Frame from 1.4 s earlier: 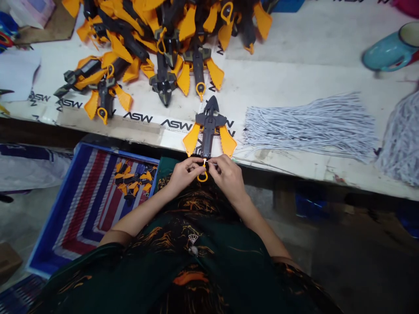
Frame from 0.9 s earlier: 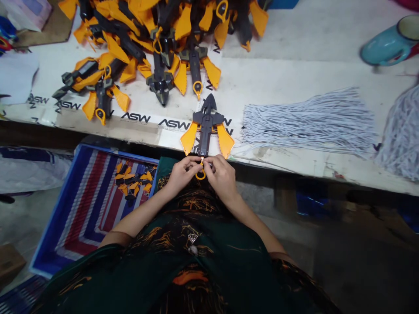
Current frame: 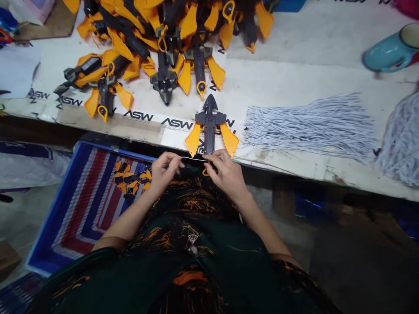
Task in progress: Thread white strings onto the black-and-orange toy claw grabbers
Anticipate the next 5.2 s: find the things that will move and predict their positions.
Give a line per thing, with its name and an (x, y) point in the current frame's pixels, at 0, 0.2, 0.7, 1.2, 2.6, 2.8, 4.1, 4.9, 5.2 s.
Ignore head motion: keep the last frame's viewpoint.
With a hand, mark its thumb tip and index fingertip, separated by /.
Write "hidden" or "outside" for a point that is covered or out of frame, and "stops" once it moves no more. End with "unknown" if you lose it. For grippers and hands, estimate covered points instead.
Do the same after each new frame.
white string: (194, 160) (186, 160) (192, 153) (191, 153) (182, 157) (188, 159) (194, 162) (189, 163) (190, 162)
left hand: (181, 157)/(181, 162) (173, 157)/(173, 163) (185, 155)/(185, 155) (191, 154)/(190, 153) (179, 158)/(182, 157) (182, 163)/(189, 162) (189, 162)/(191, 166) (186, 161)/(185, 163) (190, 165)/(190, 159)
right hand: (206, 163)/(201, 155) (195, 163)/(189, 155) (200, 151)/(196, 154) (193, 153)/(193, 155) (184, 159)/(182, 159) (185, 161)/(189, 162) (196, 165)/(196, 168) (192, 162)/(194, 166) (193, 161)/(195, 164)

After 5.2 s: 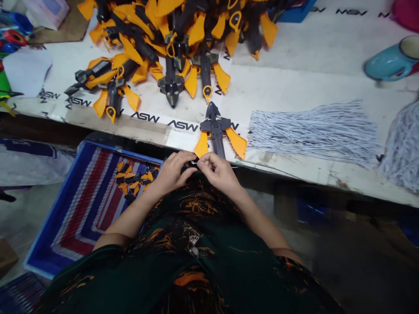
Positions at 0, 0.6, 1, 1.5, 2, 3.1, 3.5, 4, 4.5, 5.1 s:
black-and-orange toy claw grabber: (217, 134) (220, 135) (219, 137) (204, 135) stops
white string: (195, 163) (209, 167) (229, 165) (231, 167) (215, 171) (213, 172) (223, 175) (241, 159) (220, 162) (220, 164)
left hand: (196, 166)/(195, 160) (200, 168)/(197, 157) (229, 169)/(232, 154) (215, 161)/(214, 154) (227, 154)/(222, 145) (226, 153)/(221, 156) (230, 154)/(228, 152) (227, 157)/(232, 148) (222, 159)/(223, 167) (222, 163)/(216, 172)
right hand: (199, 162)/(200, 165) (228, 168)/(222, 161) (231, 167)/(229, 161) (250, 169)/(243, 169) (213, 178)/(206, 176) (227, 176)/(225, 167) (239, 156)/(233, 155) (253, 155)/(252, 153) (224, 166)/(223, 165) (224, 166)/(222, 167)

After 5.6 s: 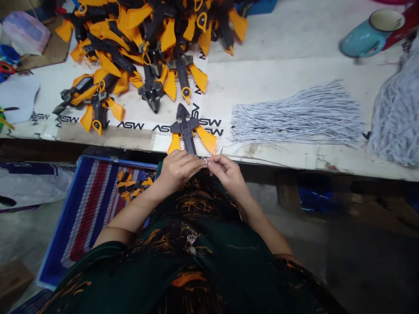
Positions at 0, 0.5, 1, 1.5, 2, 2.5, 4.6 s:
white string: (205, 160) (206, 163) (205, 164) (199, 167) (199, 164) (200, 161) hidden
left hand: (205, 166)/(206, 163) (207, 165)/(201, 166) (203, 162)/(200, 164) (196, 163)/(197, 167) (196, 165)/(197, 166) (196, 166)/(198, 166) (169, 36)/(156, 21)
right hand: (206, 163)/(206, 164) (207, 161)/(206, 166) (202, 164)/(205, 168) (200, 167)/(202, 171) (198, 165)/(201, 169) (199, 163)/(204, 169) (196, 32)/(199, 31)

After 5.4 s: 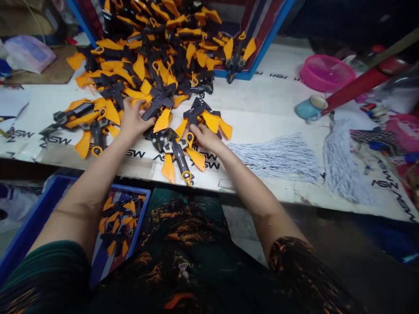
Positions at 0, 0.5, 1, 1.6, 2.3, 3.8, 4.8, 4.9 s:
black-and-orange toy claw grabber: (179, 157) (174, 152) (172, 159) (189, 167) (186, 165) (189, 165) stops
white string: hidden hidden (233, 181) (216, 190) (223, 198) (225, 203) (169, 194) (169, 189)
black-and-orange toy claw grabber: (197, 114) (190, 125) stops
black-and-orange toy claw grabber: (158, 101) (136, 126) stops
left hand: (157, 115)/(147, 105) (192, 173)/(184, 157) (161, 173)/(170, 159) (187, 202)/(184, 187) (191, 201)/(187, 197) (185, 196)/(184, 198) (161, 195)/(162, 200) (162, 190)/(163, 194)
right hand: (189, 125)/(191, 131) (222, 179)/(218, 176) (232, 181)/(230, 182) (217, 190)/(210, 186) (196, 197)/(191, 194) (191, 198)/(186, 194) (172, 196)/(168, 195) (177, 188)/(174, 189)

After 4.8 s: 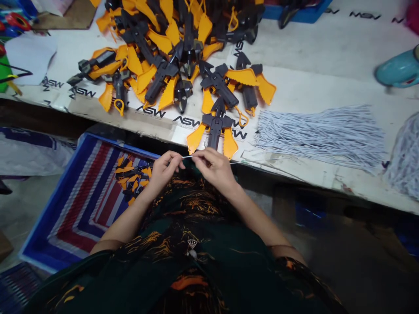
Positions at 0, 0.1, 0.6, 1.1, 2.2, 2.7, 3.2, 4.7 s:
left hand: (181, 156)/(181, 162) (182, 152)/(182, 157) (190, 152)/(189, 151) (191, 153)/(190, 153) (183, 154)/(185, 156) (193, 163)/(193, 160) (195, 155)/(190, 159) (190, 161)/(190, 163)
right hand: (192, 158)/(187, 158) (198, 152)/(194, 154) (198, 148)/(196, 151) (193, 151)/(194, 154) (186, 158)/(185, 156) (194, 158)/(194, 161) (196, 158)/(194, 161) (194, 162)/(194, 163)

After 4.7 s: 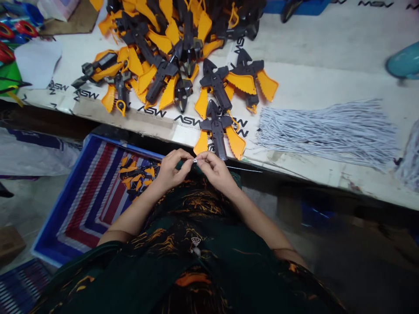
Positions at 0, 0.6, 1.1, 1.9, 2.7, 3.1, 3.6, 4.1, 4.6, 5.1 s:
white string: (196, 160) (196, 160) (200, 167) (231, 177) (205, 176) (206, 178) (225, 165) (238, 162) (231, 161) (229, 166)
left hand: (191, 160)/(191, 162) (192, 161)/(194, 161) (186, 167)/(183, 163) (227, 159)/(228, 154) (223, 153)/(221, 153) (226, 155)/(223, 155) (229, 156)/(227, 156) (231, 164)/(234, 156) (232, 164)/(230, 165) (228, 171)/(225, 168)
right hand: (195, 161)/(195, 162) (195, 159)/(197, 164) (225, 169)/(219, 164) (240, 180)/(235, 178) (213, 183)/(208, 176) (228, 178)/(223, 170) (267, 158)/(258, 156) (240, 160)/(241, 158) (233, 166)/(230, 165) (230, 166)/(227, 172)

